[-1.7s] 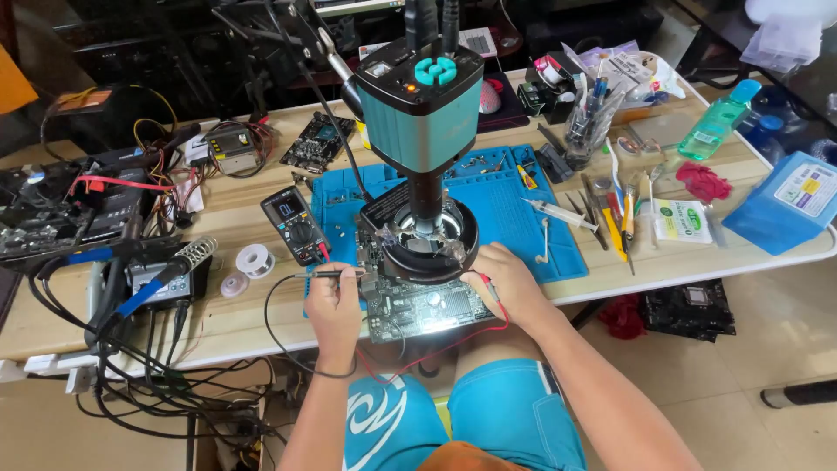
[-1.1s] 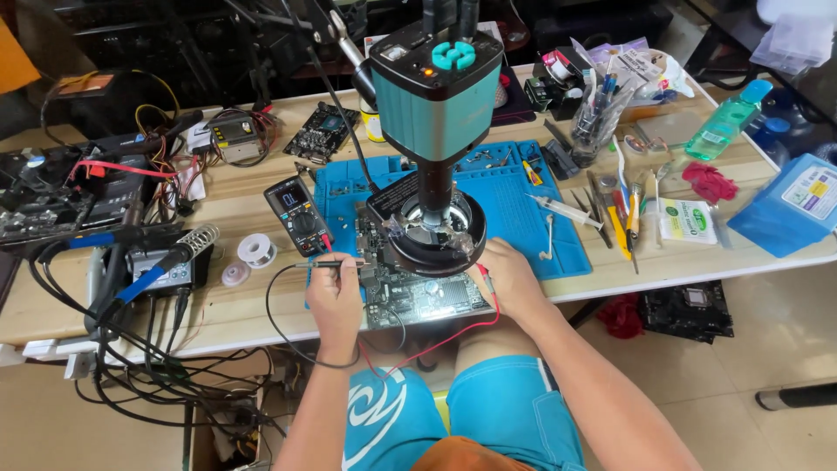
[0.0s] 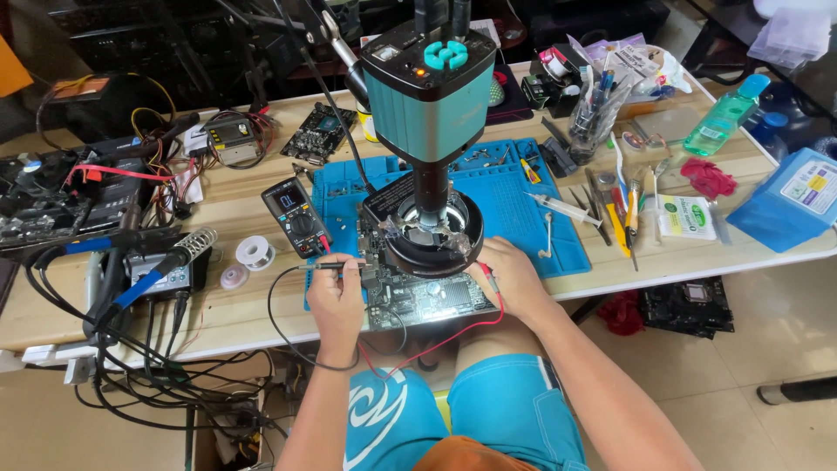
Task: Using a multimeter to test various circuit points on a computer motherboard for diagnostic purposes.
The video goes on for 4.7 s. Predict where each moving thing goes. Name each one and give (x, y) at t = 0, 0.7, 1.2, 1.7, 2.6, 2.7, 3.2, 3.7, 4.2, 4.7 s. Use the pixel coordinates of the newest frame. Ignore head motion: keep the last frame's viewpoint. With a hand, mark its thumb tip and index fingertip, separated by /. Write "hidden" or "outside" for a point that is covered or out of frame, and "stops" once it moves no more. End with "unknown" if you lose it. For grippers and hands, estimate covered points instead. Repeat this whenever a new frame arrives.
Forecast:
red multimeter probe: (488, 272) (492, 272) (495, 269) (497, 268) (497, 269) (497, 267) (475, 277) (451, 288) (456, 294) (462, 295)
right hand: (467, 262)/(463, 269) (469, 268)/(471, 274) (472, 265)/(476, 271) (473, 263)/(484, 276) (473, 264)/(485, 275) (475, 264)/(488, 274) (418, 262)/(415, 251) (437, 295)/(434, 291) (442, 301)/(438, 293) (444, 302)/(442, 301)

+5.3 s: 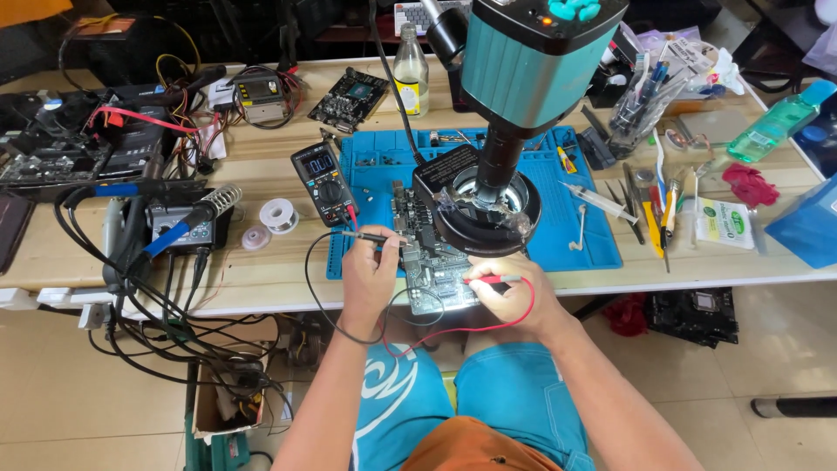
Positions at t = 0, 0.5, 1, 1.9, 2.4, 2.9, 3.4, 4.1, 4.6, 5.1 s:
red multimeter probe: (492, 279) (493, 278) (492, 279) (492, 279) (493, 279) (492, 280) (491, 279) (491, 280) (520, 271) (533, 267)
left hand: (390, 239)/(395, 241) (391, 240)/(394, 240) (389, 240)/(393, 240) (389, 239)/(393, 241) (392, 239)/(395, 241) (390, 240)/(394, 242) (389, 240)/(395, 241) (390, 241)/(393, 241) (387, 239)/(388, 240) (372, 232)/(388, 243)
right hand: (473, 284)/(472, 282) (472, 284)/(470, 279) (473, 283)/(471, 280) (472, 282)/(470, 279) (471, 284)/(471, 281) (474, 285)/(474, 286) (472, 283)/(472, 284) (471, 283)/(471, 277) (498, 269)/(494, 258) (502, 300)/(514, 266)

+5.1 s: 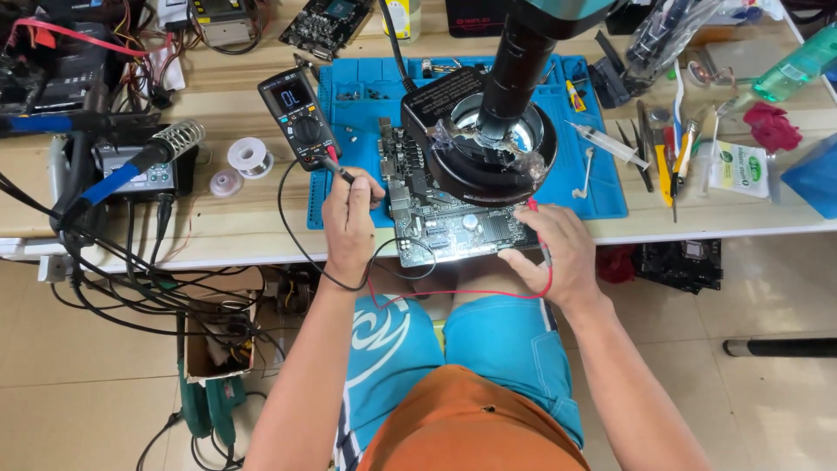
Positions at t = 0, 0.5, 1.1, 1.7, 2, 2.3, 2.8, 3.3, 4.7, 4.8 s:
black multimeter probe: (345, 175) (345, 172) (334, 175) (330, 188) (367, 171) (422, 215) (427, 224) stops
red multimeter probe: (536, 217) (523, 225) (516, 225) (517, 222) (520, 221) (534, 230) (522, 212) (495, 215) (489, 216) (489, 217)
left hand: (356, 177)/(375, 189) (355, 173)/(382, 181) (340, 174)/(372, 182) (337, 185)/(362, 181) (395, 167)/(398, 161) (442, 222)/(443, 215) (447, 227)/(445, 219) (450, 232)/(446, 226) stops
right hand: (500, 252)/(515, 216) (495, 252)/(504, 229) (486, 253)/(498, 227) (485, 253)/(499, 227) (500, 244)/(501, 219) (515, 227)/(521, 204) (476, 194)/(473, 192) (473, 222)/(472, 215) (462, 222)/(474, 213) (463, 223)/(476, 214)

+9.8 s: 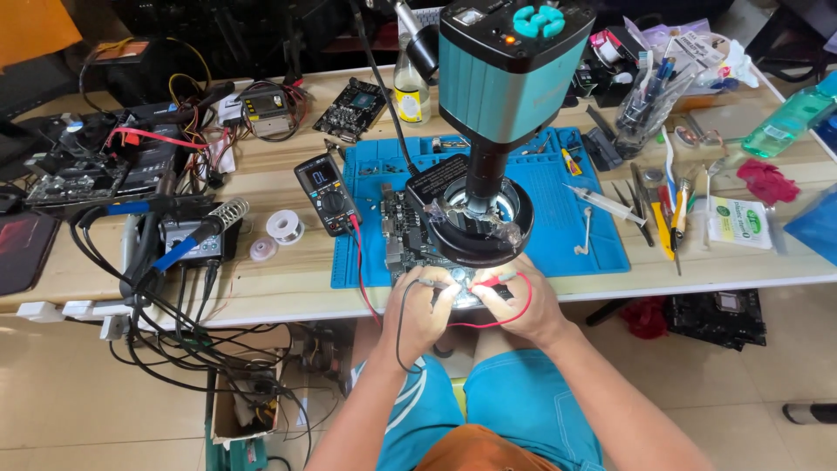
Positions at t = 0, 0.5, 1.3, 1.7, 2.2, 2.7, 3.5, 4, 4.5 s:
red multimeter probe: (492, 281) (492, 275) hidden hidden hidden hidden (486, 229) stops
right hand: (473, 287)/(477, 282) (469, 282)/(475, 275) (461, 272)/(466, 269) (464, 272)/(464, 265) (454, 260)/(452, 251) (447, 260)/(446, 249) (450, 258)/(448, 252) (454, 259)/(456, 254) (454, 259)/(453, 243)

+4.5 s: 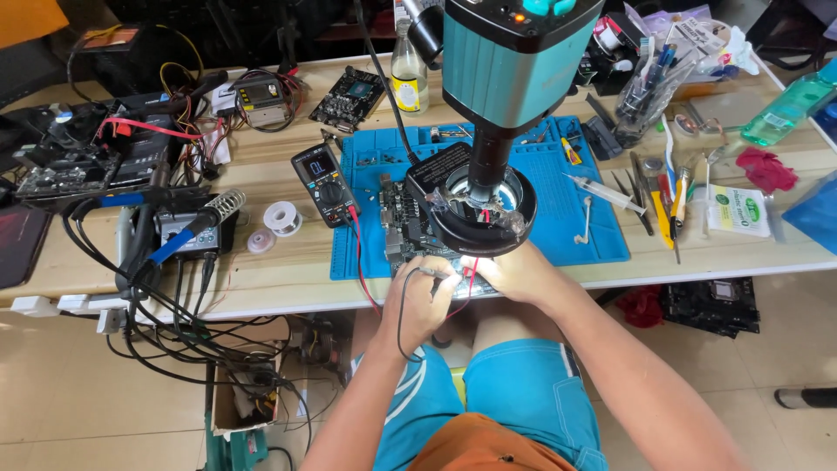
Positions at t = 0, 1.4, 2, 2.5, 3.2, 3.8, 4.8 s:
red multimeter probe: (484, 217) (485, 218) (485, 217) (485, 218) (483, 220) (484, 263) (488, 279)
right hand: (456, 250)/(454, 234) (455, 250)/(453, 236) (457, 253)/(458, 240) (455, 250)/(454, 237) (459, 254)/(456, 242) (468, 270)/(469, 264) (471, 281)/(472, 277)

